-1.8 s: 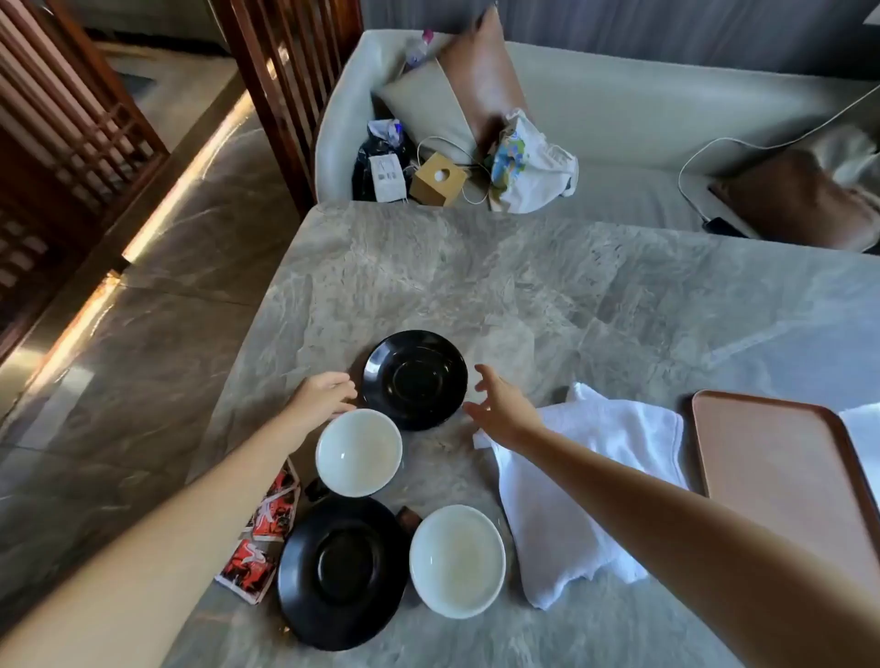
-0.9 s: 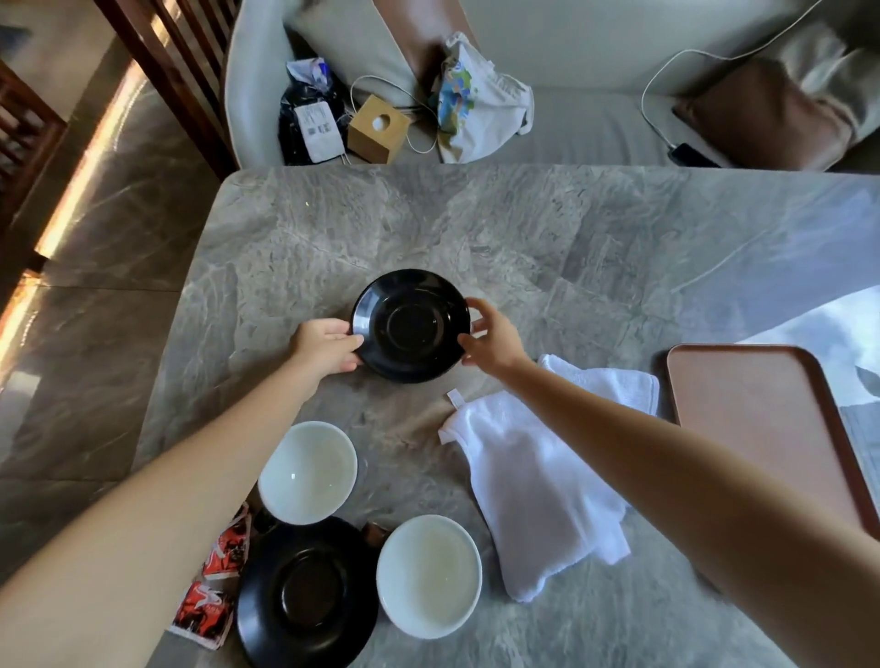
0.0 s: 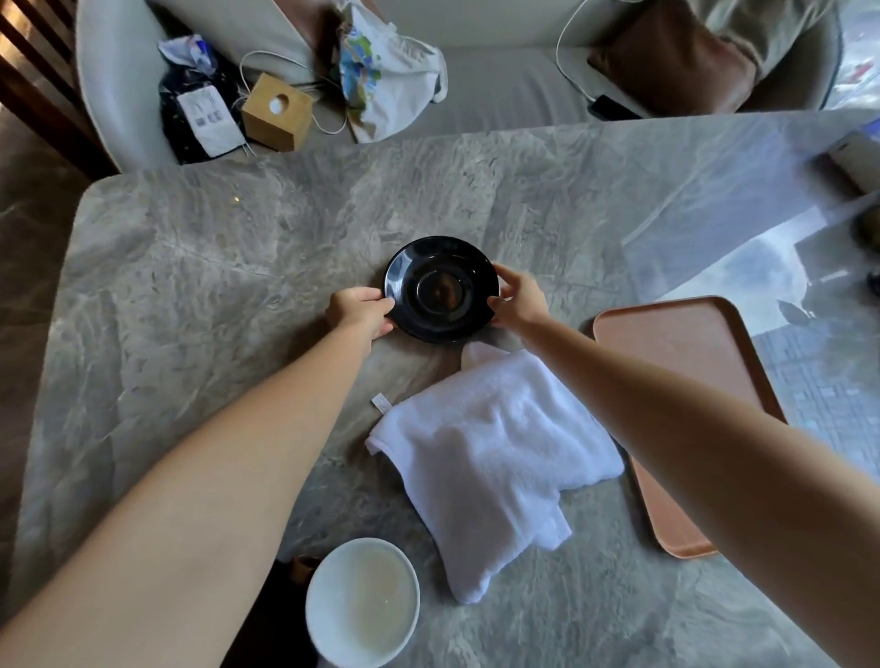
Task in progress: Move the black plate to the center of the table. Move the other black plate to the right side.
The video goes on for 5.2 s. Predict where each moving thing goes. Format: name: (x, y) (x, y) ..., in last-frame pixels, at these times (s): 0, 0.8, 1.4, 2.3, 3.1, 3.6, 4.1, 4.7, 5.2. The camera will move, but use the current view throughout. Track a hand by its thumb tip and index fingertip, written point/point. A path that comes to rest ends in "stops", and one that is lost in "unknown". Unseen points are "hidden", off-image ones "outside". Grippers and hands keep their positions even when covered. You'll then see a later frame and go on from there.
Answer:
small glossy black saucer: (440, 288) (427, 268) stops
large matte black saucer: (272, 627) (272, 627) (272, 627) (272, 627) (257, 627) outside outside (520, 649) (546, 658)
left hand: (391, 301)/(381, 292) (376, 275)/(370, 279) (397, 321)/(336, 282) (273, 611)/(169, 557) outside outside outside outside outside
right hand: (496, 302)/(484, 264) (475, 280)/(475, 255) (429, 309)/(455, 257) (274, 578)/(268, 496) (276, 580)/(291, 564) (263, 602)/(273, 586) (255, 633)/(286, 609) (565, 589)/(569, 584) (590, 612)/(594, 604)

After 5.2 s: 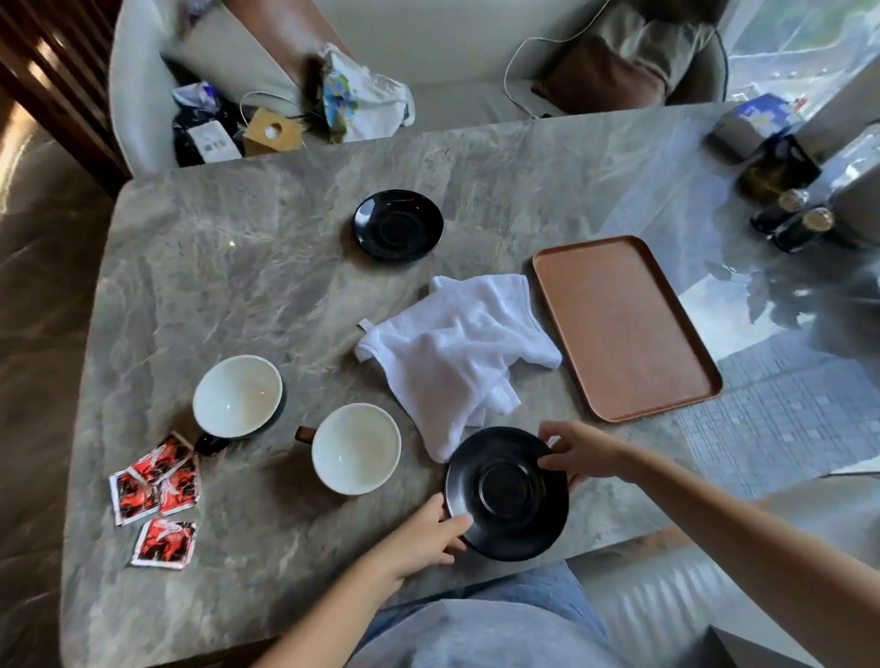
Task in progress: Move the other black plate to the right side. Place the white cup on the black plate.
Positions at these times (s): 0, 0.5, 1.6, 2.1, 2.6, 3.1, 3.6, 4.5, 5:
large matte black saucer: (506, 493) (476, 476) stops
white cup with brown exterior: (356, 449) (356, 449) (356, 449) (356, 449) (360, 448) (363, 448) (376, 327) (404, 211) (401, 207)
left hand: (471, 510)/(473, 500) (427, 490)/(420, 470) (364, 512)/(374, 507) (236, 461)/(235, 455) (313, 436)/(308, 432) (319, 425)/(320, 424) (328, 336)/(340, 339) (368, 202)/(367, 217) (365, 209)/(364, 224)
right hand: (541, 461)/(543, 454) (516, 453)/(523, 451) (516, 434)/(525, 440) (379, 401)/(384, 403) (371, 425)/(359, 404) (391, 424)/(363, 413) (396, 299)/(384, 295) (433, 210)/(424, 208) (427, 201)/(421, 199)

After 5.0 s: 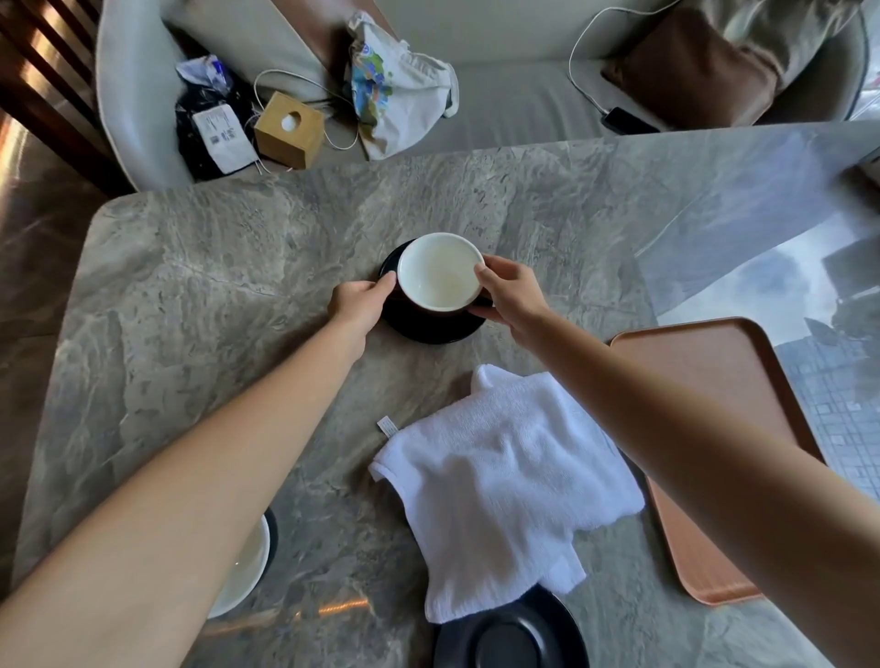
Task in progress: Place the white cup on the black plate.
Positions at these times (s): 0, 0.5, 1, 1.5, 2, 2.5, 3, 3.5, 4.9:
white cup with black exterior: (241, 565) (241, 565) (241, 565) (241, 565) (220, 543) (231, 550) (263, 575) outside outside
left hand: (393, 271)/(391, 295) (389, 270)/(389, 283) (357, 329)/(346, 318) (205, 532)/(187, 501) (176, 594)/(161, 565) (211, 586)/(192, 573) (232, 603)/(230, 593) outside outside/(472, 666)
right hand: (477, 265)/(467, 257) (474, 261)/(463, 252) (466, 322)/(476, 301) (325, 455)/(336, 416) (260, 535)/(266, 498) (263, 537)/(263, 509) (299, 556)/(302, 526) (394, 663)/(370, 600) outside/(540, 633)

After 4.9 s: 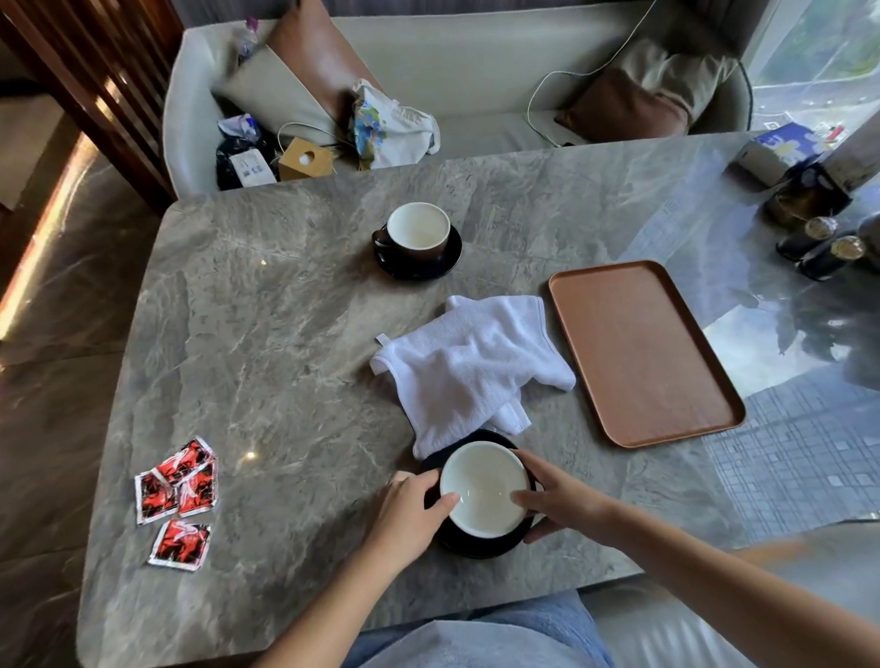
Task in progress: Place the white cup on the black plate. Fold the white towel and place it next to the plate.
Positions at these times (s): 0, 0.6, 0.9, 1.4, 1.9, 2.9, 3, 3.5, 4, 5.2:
white towel with tag: (467, 366) (467, 366) (467, 362) (463, 357) (463, 354) (289, 304) (261, 319) (177, 196) (294, 386) (318, 383)
left hand: (456, 488)/(448, 481) (454, 486)/(450, 474) (417, 456)/(412, 463) (423, 440)/(421, 423) (411, 354)/(419, 328) (168, 341)/(184, 339) (112, 329)/(141, 324) outside (187, 433)/(201, 428) (220, 375)/(209, 389)
right hand: (510, 497)/(497, 454) (504, 495)/(491, 454) (507, 426)/(500, 426) (434, 447)/(433, 420) (408, 365)/(416, 356) (327, 166)/(329, 169) (309, 166)/(304, 175) (262, 58)/(256, 66) (391, 334)/(387, 341) (398, 309)/(393, 309)

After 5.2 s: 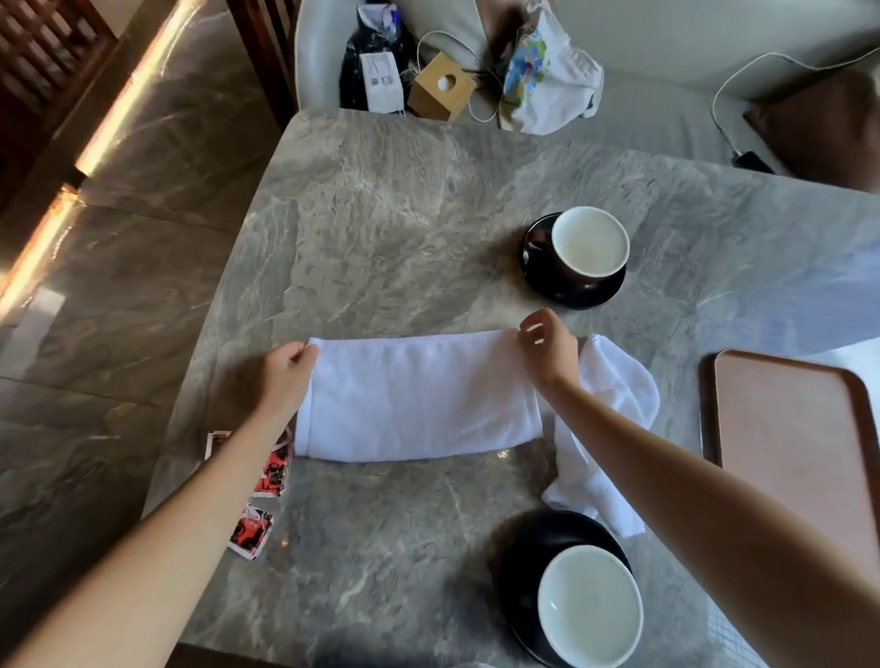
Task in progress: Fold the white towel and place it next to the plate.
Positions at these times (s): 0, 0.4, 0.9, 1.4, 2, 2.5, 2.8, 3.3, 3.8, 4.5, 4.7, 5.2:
white towel with tag: (419, 395) (420, 395) (417, 398) (416, 398) (416, 392) (419, 392) (421, 397) (417, 407) (418, 412) (418, 408) (417, 410) (422, 415)
left hand: (315, 348)/(303, 367) (368, 375)/(359, 331) (397, 395)/(369, 353) (391, 388)/(362, 347) (411, 451)/(375, 408) (393, 394)/(385, 344) (404, 458)/(401, 408) (397, 518)/(402, 470) (384, 575)/(391, 539) (373, 533)/(384, 520) (379, 493)/(387, 488) (390, 490)/(396, 489)
right hand: (528, 334)/(523, 332) (447, 373)/(446, 330) (466, 378)/(480, 333) (476, 374)/(493, 330) (466, 396)/(450, 356) (454, 470)/(454, 400) (453, 482)/(449, 402) (460, 502)/(456, 423) (483, 505)/(477, 485) (487, 499)/(476, 486) (483, 501)/(478, 488) (496, 455)/(479, 443)

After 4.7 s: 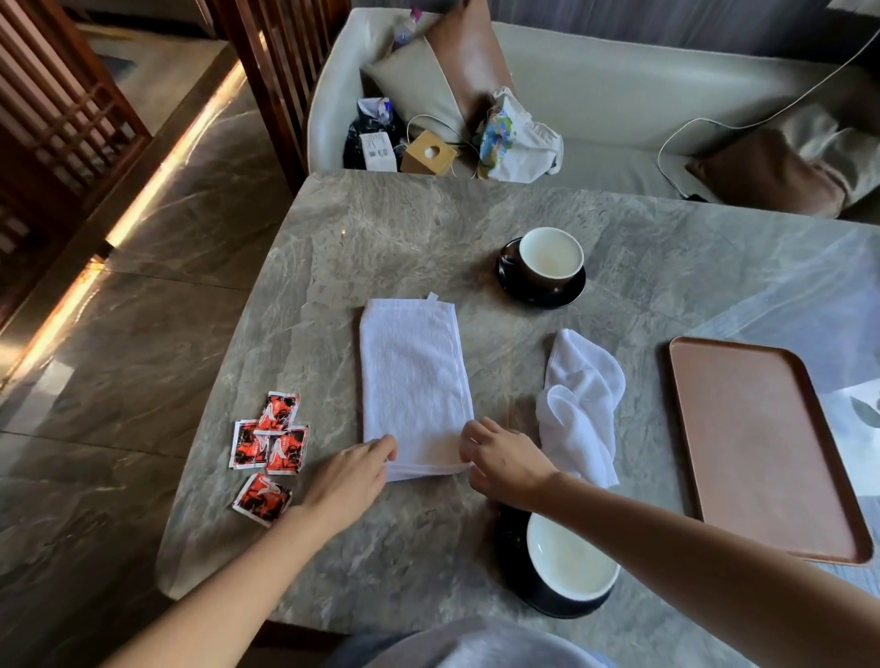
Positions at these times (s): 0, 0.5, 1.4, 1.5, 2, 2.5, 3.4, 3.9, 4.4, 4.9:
white towel with tag: (415, 390) (420, 387) (435, 476) (437, 474) (439, 470) (438, 460) (433, 441) stops
left hand: (385, 460)/(392, 455) (395, 450)/(400, 446) (396, 435)/(404, 437) (398, 431)/(402, 435) (407, 423)/(397, 419) (422, 452)/(400, 419) (417, 463)/(414, 421) (426, 457)/(416, 407) (401, 436)/(372, 395) (396, 470)/(393, 466)
right hand: (476, 464)/(472, 457) (482, 412)/(468, 406) (490, 443)/(476, 449) (498, 435)/(482, 441) (499, 435)/(494, 431) (479, 421)/(480, 410) (473, 466)/(444, 405) (447, 481)/(428, 402) (457, 454)/(443, 407) (442, 473)/(448, 443)

